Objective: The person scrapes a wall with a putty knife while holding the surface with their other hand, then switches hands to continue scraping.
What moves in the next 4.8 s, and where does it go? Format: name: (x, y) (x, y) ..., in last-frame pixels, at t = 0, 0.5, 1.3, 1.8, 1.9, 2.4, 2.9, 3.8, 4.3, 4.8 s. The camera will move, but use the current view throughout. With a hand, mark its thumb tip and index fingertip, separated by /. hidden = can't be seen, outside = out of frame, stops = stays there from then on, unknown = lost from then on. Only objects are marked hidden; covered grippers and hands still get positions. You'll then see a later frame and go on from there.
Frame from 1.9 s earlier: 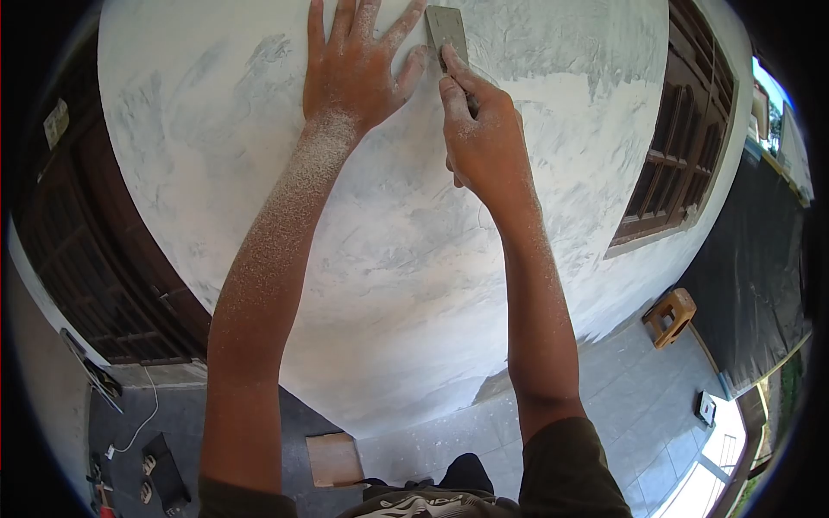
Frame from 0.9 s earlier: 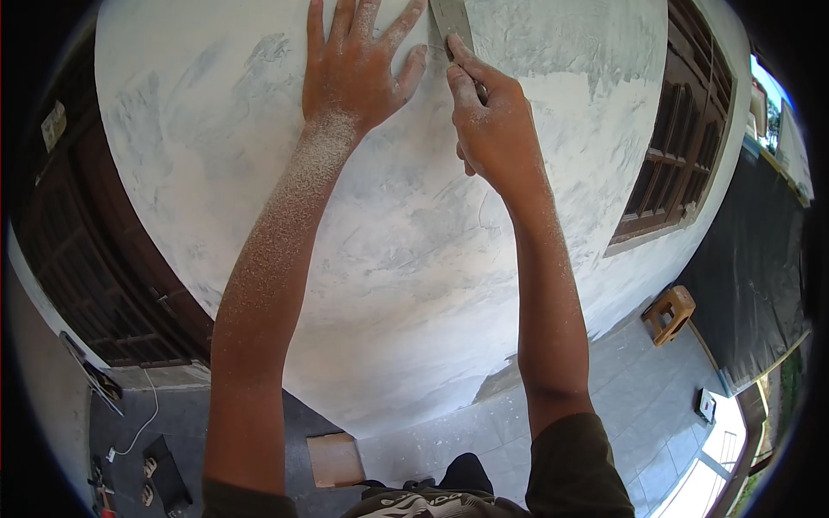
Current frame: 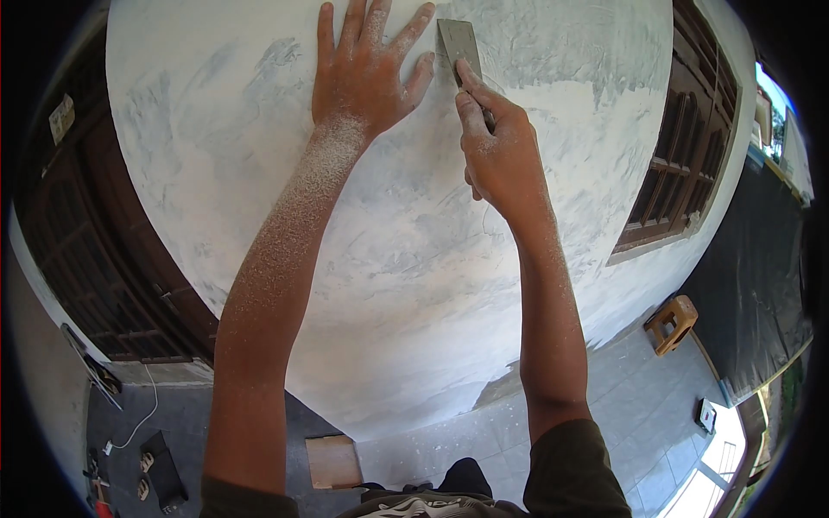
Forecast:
metal putty knife with dark handle: (461, 54) (461, 44) (457, 36) (458, 48) (457, 42) (456, 38) (456, 27) (458, 41) (462, 28) (461, 29)
right hand: (464, 98)/(461, 76) (462, 88)/(462, 61) (454, 82)/(455, 53) (460, 91)/(455, 70) (459, 88)/(454, 67) (460, 82)/(457, 62) (454, 74)/(455, 51) (455, 79)/(458, 52) (460, 62)/(458, 37) (461, 64)/(456, 40)

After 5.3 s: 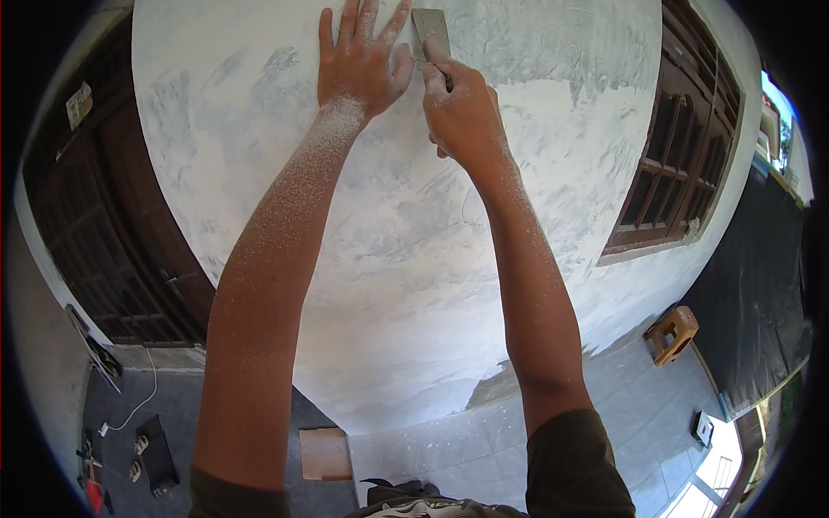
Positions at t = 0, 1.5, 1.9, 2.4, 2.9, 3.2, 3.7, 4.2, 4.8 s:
metal putty knife with dark handle: (433, 38) (432, 24) (432, 25) (433, 25) (433, 33) (434, 26) (432, 19) (432, 32) (433, 27)

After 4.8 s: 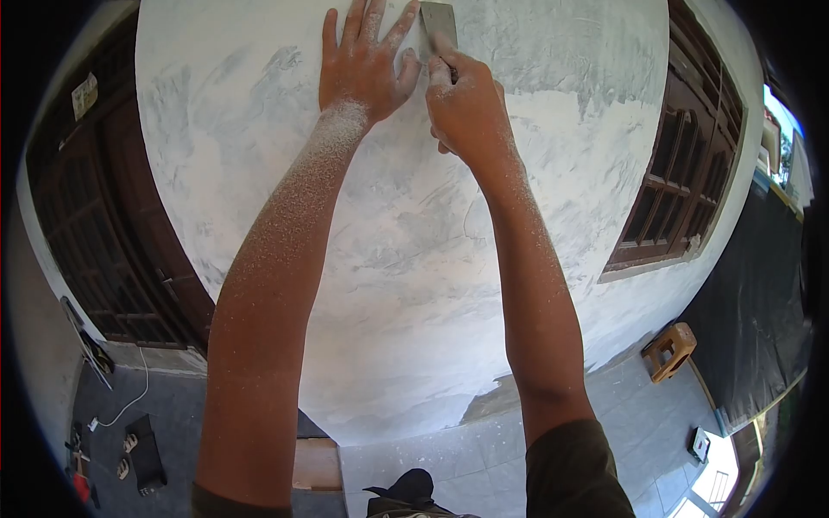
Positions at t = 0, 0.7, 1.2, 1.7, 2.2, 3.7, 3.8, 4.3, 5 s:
metal putty knife with dark handle: (442, 31) (439, 39) (442, 16) (442, 36) (438, 19) (440, 10) stops

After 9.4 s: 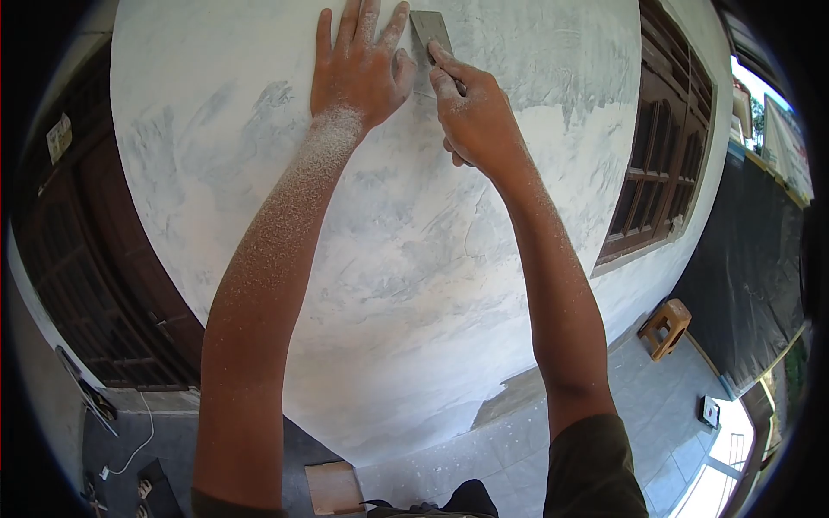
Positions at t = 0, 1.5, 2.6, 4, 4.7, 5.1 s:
metal putty knife with dark handle: (433, 39) (432, 31) (433, 36) (435, 23) (432, 18) (434, 25)
right hand: (438, 76)/(435, 57) (429, 61)/(427, 42) (431, 67)/(427, 43) (435, 56)/(430, 35) stops

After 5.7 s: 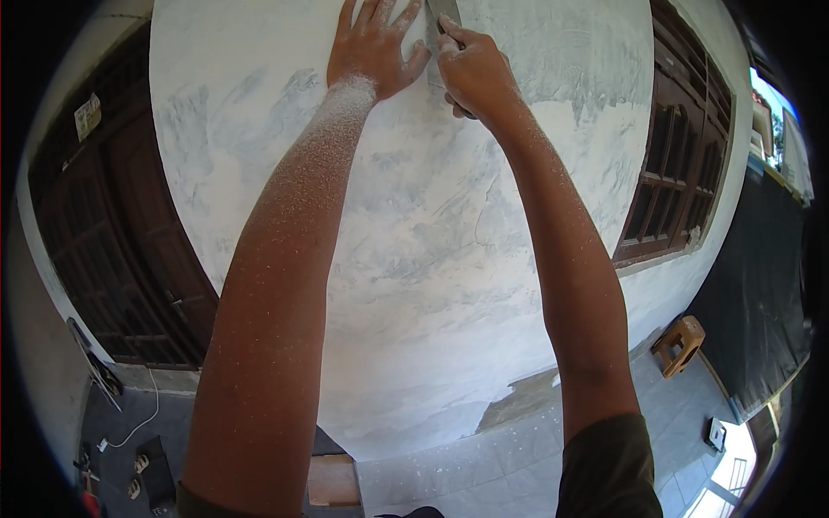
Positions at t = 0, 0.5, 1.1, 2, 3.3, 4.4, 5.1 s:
left hand: (420, 43)/outside (421, 42)/outside (421, 43)/outside (414, 30)/outside (416, 24)/outside stops

